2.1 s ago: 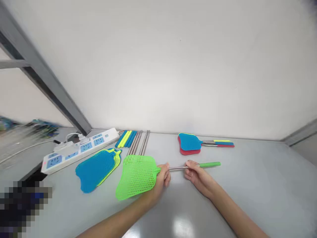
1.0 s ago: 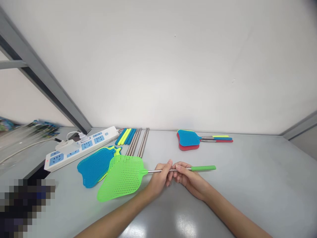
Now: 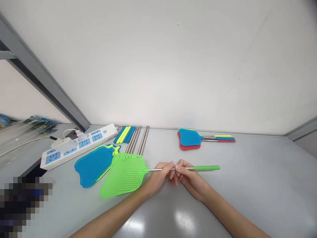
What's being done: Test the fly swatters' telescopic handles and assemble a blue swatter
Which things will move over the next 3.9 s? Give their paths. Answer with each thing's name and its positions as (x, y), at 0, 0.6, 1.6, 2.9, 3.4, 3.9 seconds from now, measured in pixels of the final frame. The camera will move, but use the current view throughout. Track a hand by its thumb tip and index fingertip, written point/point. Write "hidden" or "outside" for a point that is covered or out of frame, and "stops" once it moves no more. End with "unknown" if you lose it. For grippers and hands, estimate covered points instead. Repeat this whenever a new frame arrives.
green fly swatter with telescopic metal handle: (153, 170) (152, 170) (152, 169) (154, 166) (155, 166) (156, 164)
left hand: (174, 162)/(172, 180) (171, 160)/(167, 179) (165, 158)/(162, 175) (155, 155)/(162, 174) (152, 155)/(162, 175) (157, 155)/(161, 173)
right hand: (178, 167)/(182, 175) (178, 166)/(182, 172) (185, 161)/(192, 167) (188, 159)/(191, 164) stops

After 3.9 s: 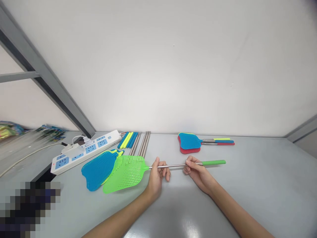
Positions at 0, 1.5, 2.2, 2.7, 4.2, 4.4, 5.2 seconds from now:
green fly swatter with telescopic metal handle: (158, 167) (154, 172) (148, 179) (148, 180) (149, 175) stops
left hand: (159, 159)/(163, 176) (170, 163)/(171, 180) (178, 171)/(179, 186) (177, 169)/(177, 186) (173, 166)/(166, 180) stops
right hand: (188, 162)/(191, 167) (184, 167)/(182, 169) (178, 174)/(179, 176) (179, 173)/(184, 178) (182, 168)/(187, 173) (183, 167)/(187, 172) (187, 165)/(192, 171)

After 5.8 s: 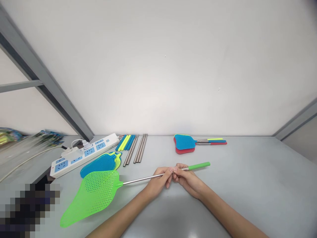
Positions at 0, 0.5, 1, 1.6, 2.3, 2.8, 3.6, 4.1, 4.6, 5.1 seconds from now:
green fly swatter with telescopic metal handle: (139, 180) (139, 176) (140, 177) (140, 175) (141, 173) (142, 175) (142, 172) (142, 168) (134, 173) (128, 181)
left hand: (172, 167)/(173, 184) (172, 165)/(167, 180) (171, 164)/(168, 180) (171, 164)/(169, 180) (170, 164)/(166, 177) (169, 164)/(165, 177) (167, 161)/(160, 174) (165, 160)/(166, 173) (167, 162)/(168, 173) (172, 166)/(174, 181)
right hand: (175, 169)/(179, 175) (175, 168)/(178, 173) (175, 167)/(178, 173) (175, 168)/(178, 173) (175, 166)/(179, 171) (175, 165)/(181, 170) (186, 158)/(191, 161) (186, 157)/(190, 161) (180, 163)/(183, 167) (177, 167)/(180, 172)

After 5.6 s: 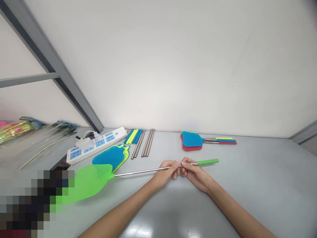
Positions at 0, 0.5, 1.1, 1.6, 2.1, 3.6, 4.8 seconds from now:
left hand: (178, 162)/(179, 175) (179, 162)/(179, 175) (178, 162)/(179, 175) (178, 161)/(178, 174) (177, 162)/(171, 174) (174, 159)/(168, 172) (176, 160)/(172, 173)
right hand: (183, 163)/(186, 168) (183, 162)/(186, 168) (183, 162)/(186, 167) (183, 163)/(185, 168) (183, 163)/(189, 169) (188, 157)/(193, 162) (187, 158)/(191, 162)

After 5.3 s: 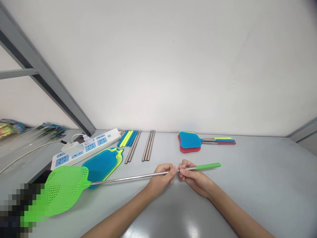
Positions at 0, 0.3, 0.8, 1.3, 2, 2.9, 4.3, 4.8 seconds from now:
green fly swatter with telescopic metal handle: (124, 179) (121, 182) (123, 180) (125, 179) (121, 178) (127, 178) (122, 188) (118, 194)
left hand: (177, 167)/(173, 181) (177, 166)/(174, 184) (176, 166)/(174, 182) (177, 167)/(173, 187) (172, 165)/(166, 181) (173, 164)/(165, 180) (178, 168)/(172, 186) (178, 168)/(177, 187)
right hand: (182, 171)/(186, 171) (179, 171)/(184, 174) (179, 170)/(183, 175) (180, 171)/(187, 182) (178, 169)/(187, 177) (181, 168)/(191, 176) (186, 170)/(190, 180) (186, 162)/(194, 178)

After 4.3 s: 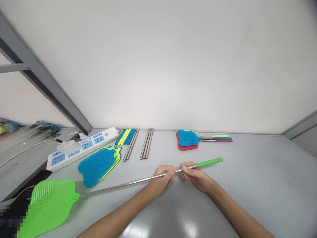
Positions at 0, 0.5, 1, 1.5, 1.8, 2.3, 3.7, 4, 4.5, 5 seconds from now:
green fly swatter with telescopic metal handle: (120, 186) (116, 192) (112, 199) (119, 183) (122, 184) (122, 181) (129, 183) (128, 182) (127, 176) (126, 179)
left hand: (176, 166)/(170, 183) (176, 166)/(175, 184) (181, 166)/(177, 186) (176, 165)/(170, 184) (177, 167)/(170, 184) (177, 166)/(172, 185) (179, 171)/(172, 191) (180, 170)/(172, 190) (178, 167)/(169, 184) (177, 168)/(168, 184)
right hand: (184, 168)/(188, 178) (184, 160)/(191, 175) (182, 162)/(189, 179) (177, 171)/(181, 179) (178, 170)/(186, 181) (178, 171)/(185, 183) (191, 173)/(200, 183) (191, 173)/(200, 183) (190, 170)/(198, 183) (189, 170)/(198, 183)

